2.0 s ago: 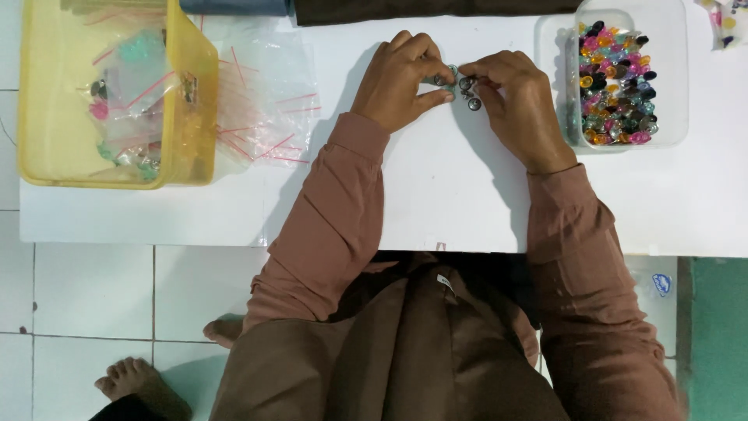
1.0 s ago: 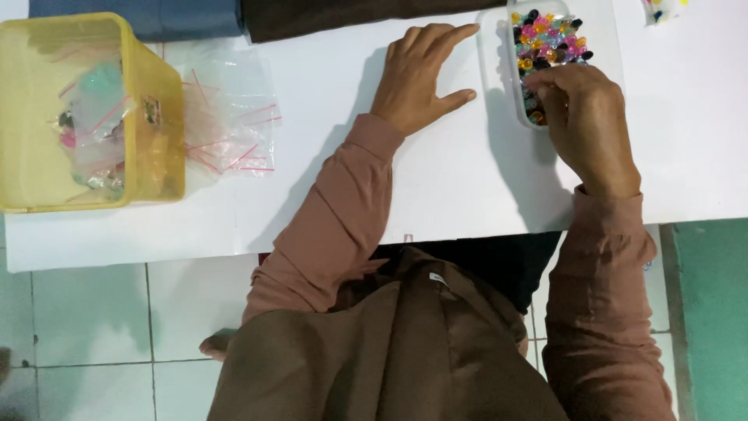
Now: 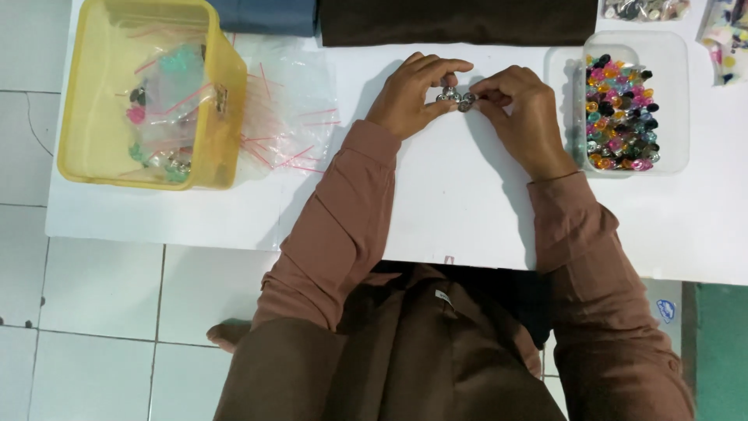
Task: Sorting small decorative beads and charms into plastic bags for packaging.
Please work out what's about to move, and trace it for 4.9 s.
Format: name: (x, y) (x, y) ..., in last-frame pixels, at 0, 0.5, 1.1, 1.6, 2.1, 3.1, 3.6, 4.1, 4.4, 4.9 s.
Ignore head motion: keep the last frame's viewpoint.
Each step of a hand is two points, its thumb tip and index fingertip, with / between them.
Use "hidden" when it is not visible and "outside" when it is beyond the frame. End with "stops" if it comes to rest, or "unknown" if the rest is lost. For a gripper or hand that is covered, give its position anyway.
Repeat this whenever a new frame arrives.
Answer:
left hand: (454, 108)/(469, 71) (445, 101)/(458, 73) (453, 103)/(459, 88) (452, 98)/(461, 82) (447, 97)/(453, 76) (458, 109)/(472, 70) (459, 111)/(475, 68) (457, 106)/(461, 93) (466, 107)/(466, 98) (472, 103)/(469, 84)
right hand: (476, 101)/(473, 89) (477, 106)/(470, 98) (464, 111)/(464, 104) (477, 101)/(472, 86) (464, 106)/(469, 80) (488, 96)/(478, 77) (475, 107)/(472, 92) (485, 102)/(477, 79) (477, 102)/(475, 78) (486, 111)/(485, 86)

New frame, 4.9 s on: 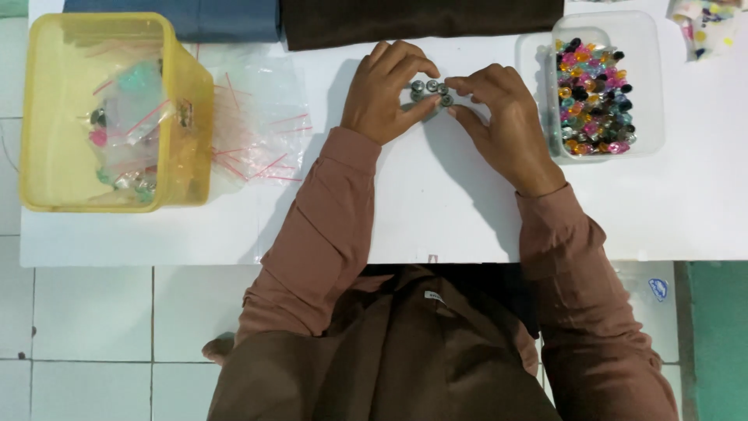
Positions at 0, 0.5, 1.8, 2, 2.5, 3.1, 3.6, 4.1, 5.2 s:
bunch of silvery gray buttons: (431, 92) (440, 93) (440, 93) (440, 93) (428, 92) (414, 92) (421, 94) (415, 93) (430, 90)
left hand: (441, 97)/(435, 79) (565, 113)/(571, 128) (468, 83)/(485, 69) (425, 78)/(437, 60) (397, 95)/(413, 68) (397, 87)/(408, 68) (431, 103)/(433, 82) (410, 105)/(411, 72) (414, 101)/(418, 79)
right hand: (456, 104)/(452, 79) (641, 90)/(619, 73) (604, 112)/(603, 107) (553, 87)/(545, 79) (409, 92)/(404, 88) (428, 93)/(413, 73) (442, 96)/(438, 80) (425, 104)/(421, 87) (439, 102)/(430, 73)

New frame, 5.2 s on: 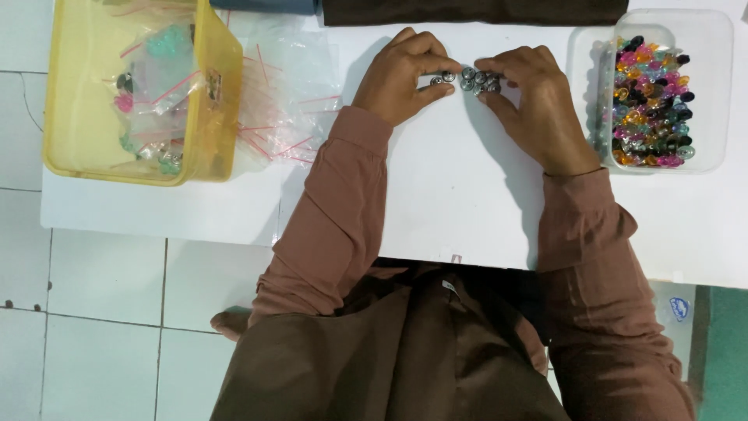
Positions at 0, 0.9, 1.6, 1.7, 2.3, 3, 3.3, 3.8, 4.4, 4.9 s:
bunch of silvery gray buttons: (472, 81) (479, 81) (475, 85) (475, 85) (470, 85) (465, 82) (463, 83) (458, 80) (454, 83) (488, 82)
left hand: (453, 91)/(461, 68) (476, 80)/(479, 56) (586, 159)/(619, 145) (574, 157)/(609, 140) (473, 104)/(481, 65) (467, 99)/(473, 66) (466, 99)/(471, 65) (460, 94)/(463, 64) (454, 87)/(453, 78) (465, 87)/(464, 78)
right hand: (482, 95)/(476, 63) (474, 90)/(485, 64) (642, 111)/(641, 96) (645, 105)/(641, 95) (489, 89)/(484, 81) (492, 93)/(489, 68) (490, 87)/(487, 71) (473, 86)/(470, 76) (473, 91)/(465, 82) (514, 81)/(499, 57)

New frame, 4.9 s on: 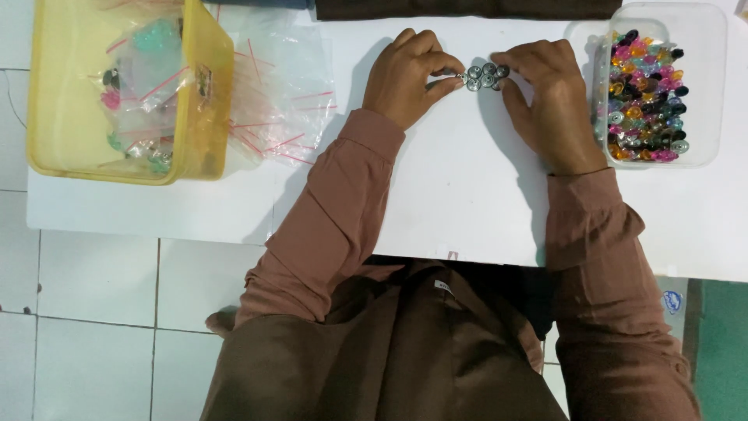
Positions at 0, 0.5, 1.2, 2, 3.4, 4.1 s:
left hand: (461, 82)/(460, 74) (460, 83)/(466, 65) (460, 82)/(465, 66) (459, 81)/(465, 66) (458, 80)/(464, 63) (279, 112)/(273, 64)
right hand: (510, 77)/(495, 52) (509, 76)/(486, 74) (508, 75)/(496, 55) (526, 68)/(496, 54) (510, 76)/(481, 62) (341, 104)/(322, 71)

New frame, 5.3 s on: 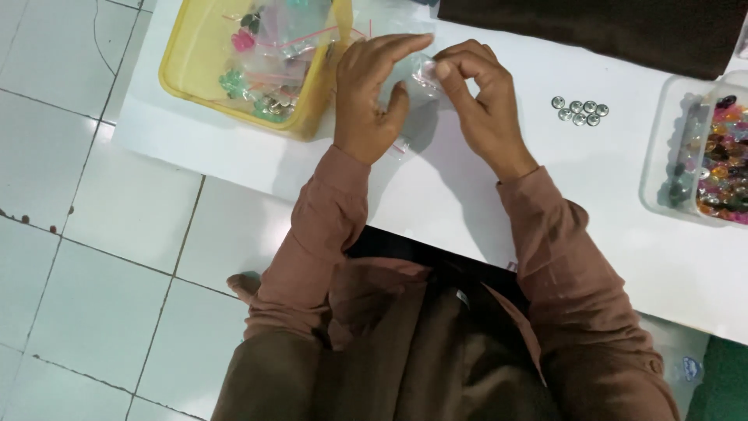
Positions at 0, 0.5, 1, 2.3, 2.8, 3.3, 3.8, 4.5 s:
bunch of silvery gray buttons: (580, 112) (580, 112) (580, 112) (580, 112) (569, 118) (577, 113) (632, 72) hidden
small clear zip bag: (418, 88) (623, 71) (599, 90) (575, 55) (578, 60) (580, 73) (582, 84) (582, 53)
left hand: (404, 87)/(429, 45) (620, 58)/(625, 54) (610, 92)/(595, 87) (593, 76)/(595, 35) (593, 82)/(596, 37) (595, 97)/(604, 51) (600, 110)/(608, 65) (595, 75)/(598, 32)
right hand: (440, 65)/(432, 80) (639, 76)/(636, 76) (641, 90)/(669, 69) (625, 104)/(632, 73) (583, 116)/(580, 102) (605, 108)/(604, 94) (633, 77)/(643, 59) (573, 124)/(569, 98)

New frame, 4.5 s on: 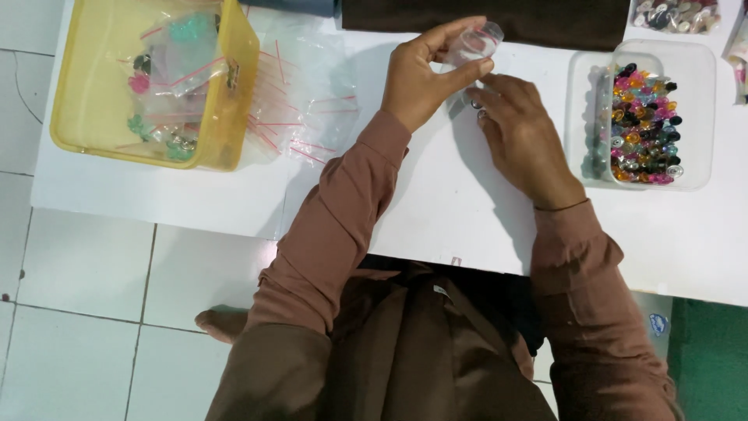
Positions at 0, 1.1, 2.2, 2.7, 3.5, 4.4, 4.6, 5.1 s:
bunch of silvery gray buttons: hidden (521, 76) hidden (473, 79) (500, 82) (492, 83) (486, 78) (492, 76)
small clear zip bag: (472, 46) (476, 63) (479, 54) (476, 73) (511, 45) (520, 49) (520, 59) (516, 44)
left hand: (489, 65)/(483, 23) (495, 82)/(491, 35) (496, 75)/(490, 29) (501, 93)/(497, 47) (491, 76)/(496, 52) (493, 73)/(502, 44) (494, 90)/(500, 49) (497, 83)/(502, 58)
right hand: (484, 113)/(473, 90) (527, 73)/(522, 65) (518, 106)/(509, 101) (503, 62)/(514, 51) (516, 70)/(532, 41) (501, 75)/(503, 71) (499, 79)/(507, 70) (505, 75)/(516, 55)

